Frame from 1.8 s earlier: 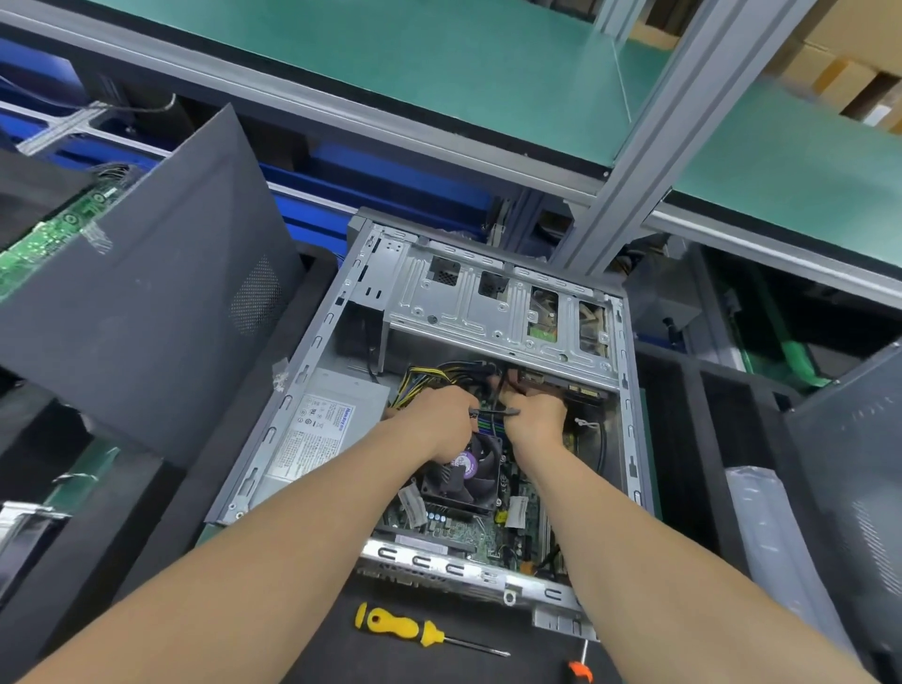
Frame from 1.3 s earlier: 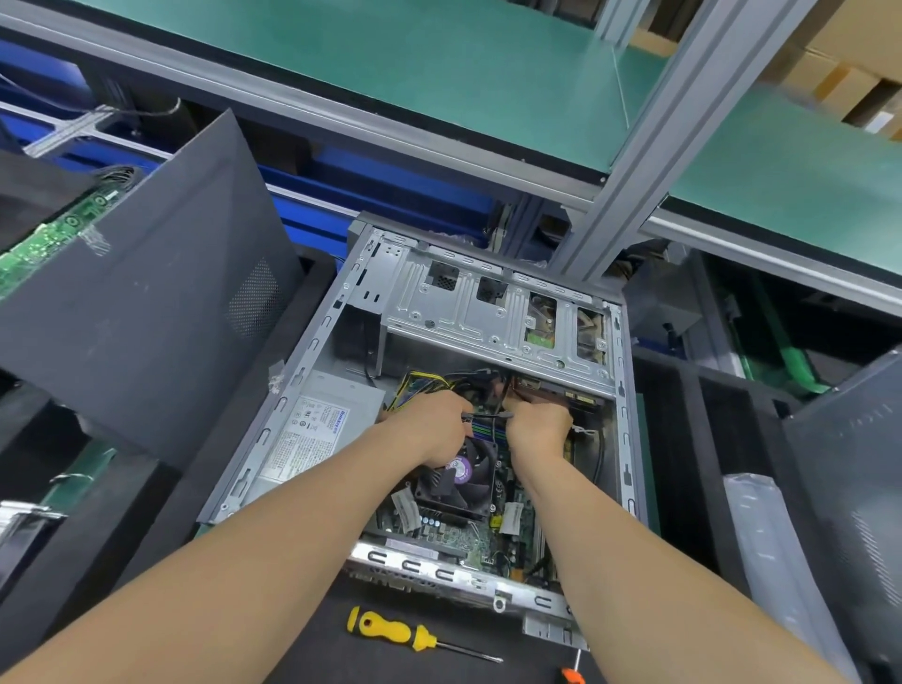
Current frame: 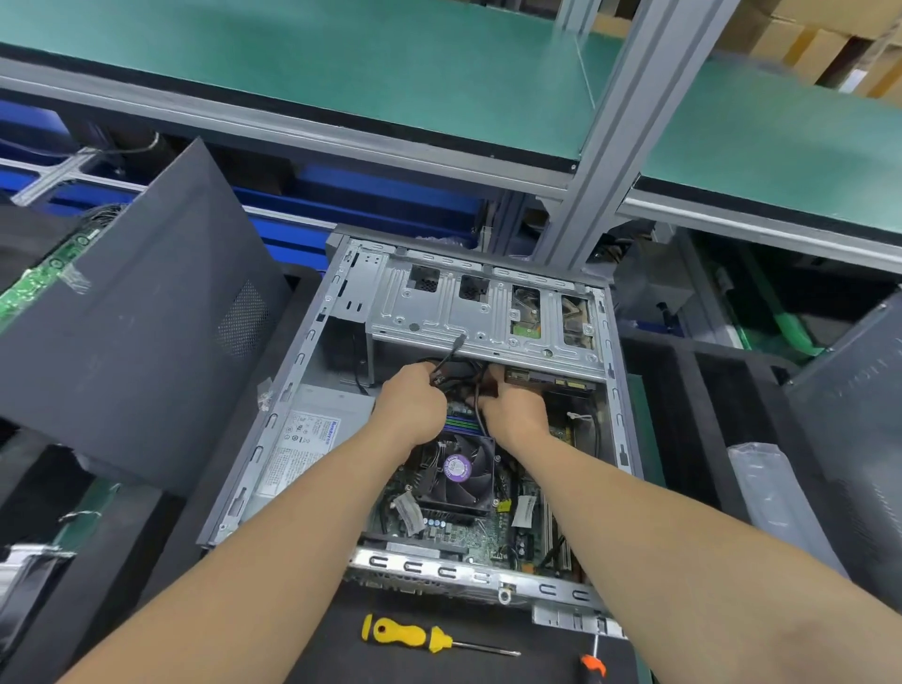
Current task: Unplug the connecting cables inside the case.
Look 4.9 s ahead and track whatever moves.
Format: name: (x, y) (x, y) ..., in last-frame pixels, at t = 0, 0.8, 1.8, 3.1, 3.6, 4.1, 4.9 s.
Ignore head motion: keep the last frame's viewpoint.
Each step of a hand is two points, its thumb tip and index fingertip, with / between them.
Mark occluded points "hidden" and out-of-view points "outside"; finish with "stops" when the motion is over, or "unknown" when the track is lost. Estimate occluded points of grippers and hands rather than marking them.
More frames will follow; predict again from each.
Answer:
black SATA cable: (445, 369) (441, 367) (442, 381) (602, 348) (773, 393) (759, 400) hidden
left hand: (421, 392)/(442, 371) (415, 391)/(433, 374) (452, 350)/(469, 372) (564, 292)/(610, 333) (742, 370)/(739, 369) (727, 412)/(728, 400) (698, 298)/(723, 303)
right hand: (480, 393)/(490, 373) (476, 394)/(485, 379) (477, 389)/(484, 392) (571, 359)/(585, 327) (765, 375)/(767, 362) (750, 400)/(746, 395) (745, 274)/(728, 262)

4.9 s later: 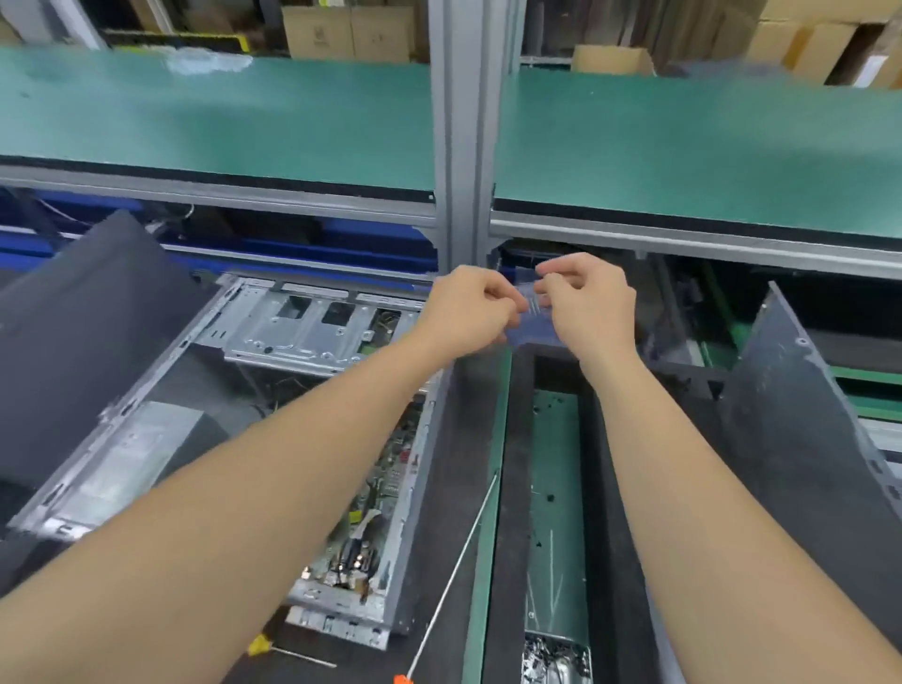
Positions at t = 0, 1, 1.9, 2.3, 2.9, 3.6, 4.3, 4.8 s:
left hand: (501, 308)/(524, 311) (226, 387)/(262, 394) (219, 386)/(248, 393) unknown
right hand: (554, 280)/(537, 271) (278, 409)/(281, 417) (284, 414)/(291, 412) (318, 386)/(332, 396) (318, 411)/(339, 409) (381, 446)/(361, 449) (356, 440)/(376, 427) (261, 473)/(255, 460)

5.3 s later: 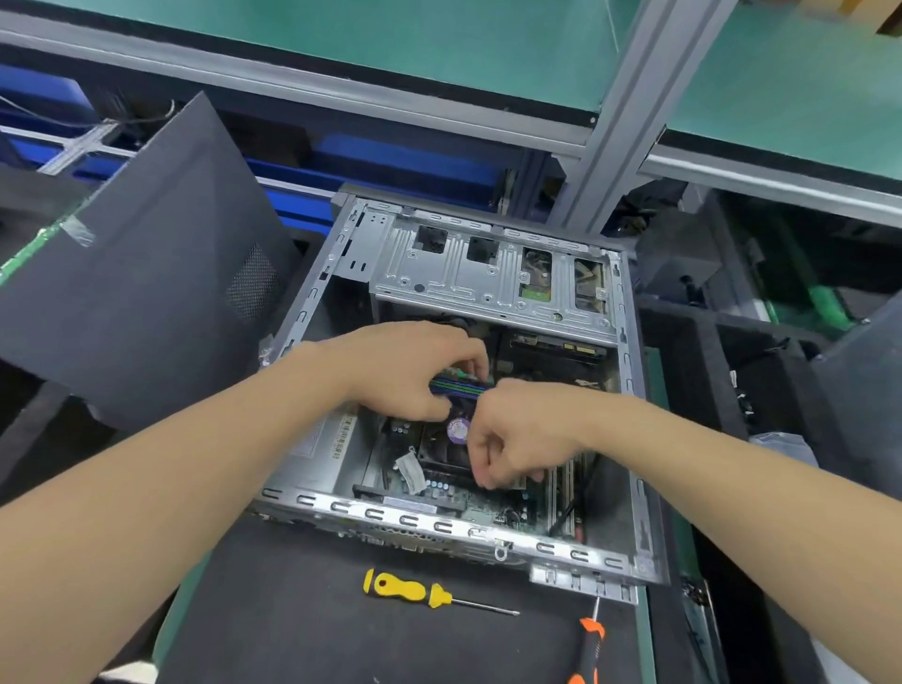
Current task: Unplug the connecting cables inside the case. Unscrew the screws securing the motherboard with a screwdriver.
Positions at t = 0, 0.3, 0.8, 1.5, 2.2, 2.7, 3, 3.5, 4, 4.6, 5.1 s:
orange and black screwdriver: (592, 629) (592, 629) (592, 629) (592, 629) (592, 629) (592, 629) (592, 629) (592, 629) (588, 626) (780, 542) (660, 308)
left hand: (450, 408)/(483, 379) (483, 500)/(524, 400) (459, 486)/(512, 424) (462, 485)/(510, 421) (492, 492)/(521, 411) (510, 495)/(510, 487) (526, 389)/(545, 387) (671, 522)/(670, 549) (549, 638)/(577, 610) (785, 545)/(811, 510) (469, 293)/(468, 295)
right hand: (487, 475)/(484, 481) (489, 527)/(535, 513) (502, 514)/(521, 525) (492, 524)/(517, 532) (517, 476)/(524, 478) (528, 499)/(534, 507) (552, 400)/(544, 408) (710, 512)/(687, 521) (558, 651)/(597, 630) (831, 621)/(808, 580) (774, 354)/(778, 343)

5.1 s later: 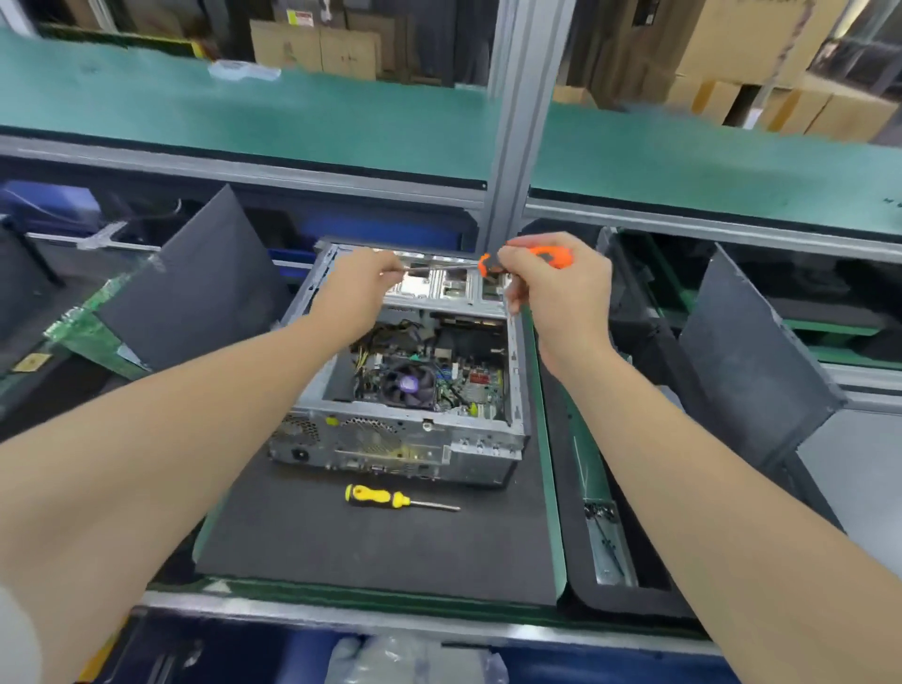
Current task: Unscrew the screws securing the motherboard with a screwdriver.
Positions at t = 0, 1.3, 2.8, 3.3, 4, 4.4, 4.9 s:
orange and black screwdriver: (488, 264) (369, 200) (369, 218) stops
left hand: (394, 273)/(396, 278) (357, 282)/(350, 295) (371, 274)/(373, 275) stops
right hand: (505, 258)/(509, 255) (354, 177)/(359, 159) (350, 184)/(357, 168) stops

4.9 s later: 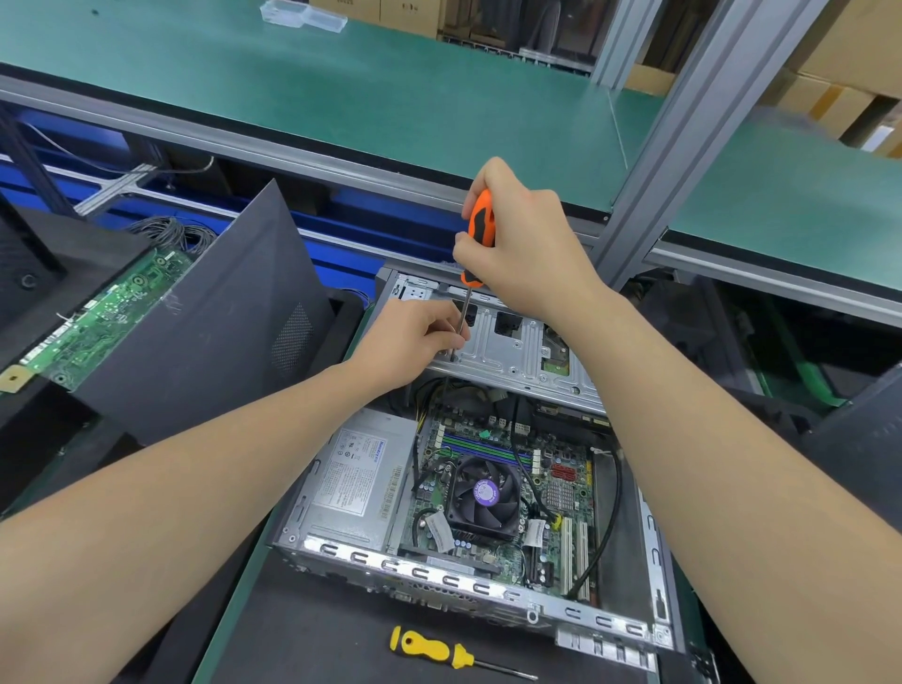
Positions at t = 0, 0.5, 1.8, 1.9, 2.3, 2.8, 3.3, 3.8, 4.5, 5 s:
left hand: (457, 338)/(460, 340) (455, 338)/(461, 341) (448, 360)/(432, 383) (437, 385)/(418, 416) (421, 399)/(403, 407) (411, 432)/(406, 427) (420, 423)/(412, 420) (425, 431)/(411, 406) (417, 429)/(416, 404) (424, 426)/(421, 398)
right hand: (463, 231)/(472, 209) (460, 235)/(469, 213) (452, 219)/(479, 210) (452, 219)/(485, 222) (456, 232)/(489, 244) (464, 224)/(497, 232) (465, 232)/(495, 242) (469, 237)/(502, 251) stops

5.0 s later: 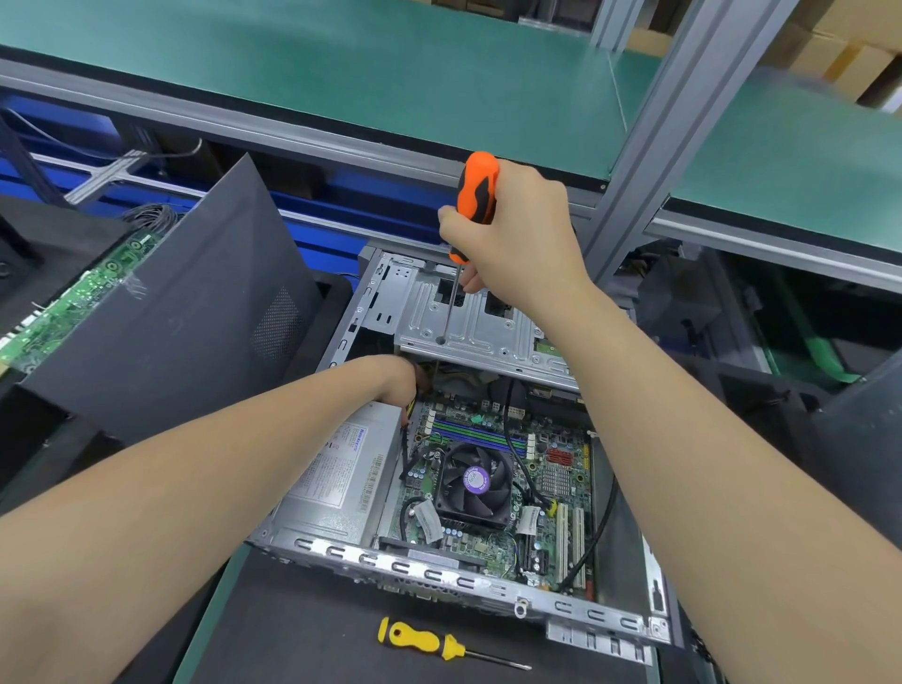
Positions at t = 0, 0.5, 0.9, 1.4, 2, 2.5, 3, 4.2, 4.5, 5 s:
left hand: (413, 412)/(411, 382) (419, 409)/(408, 386) (415, 396)/(411, 399) (461, 287)/(461, 288) (454, 287)/(461, 293) (465, 291)/(439, 297) (472, 301)/(447, 291) (468, 297)/(454, 294) (450, 286)/(474, 279) (454, 295)/(460, 294)
right hand: (455, 207)/(488, 220) (451, 208)/(483, 220) (438, 226)/(472, 229) (434, 231)/(465, 230) (431, 181)/(462, 178) (451, 205)/(437, 180) (438, 182)/(461, 194) (439, 193)/(462, 198) (483, 197)/(450, 215) (437, 213)/(441, 190)

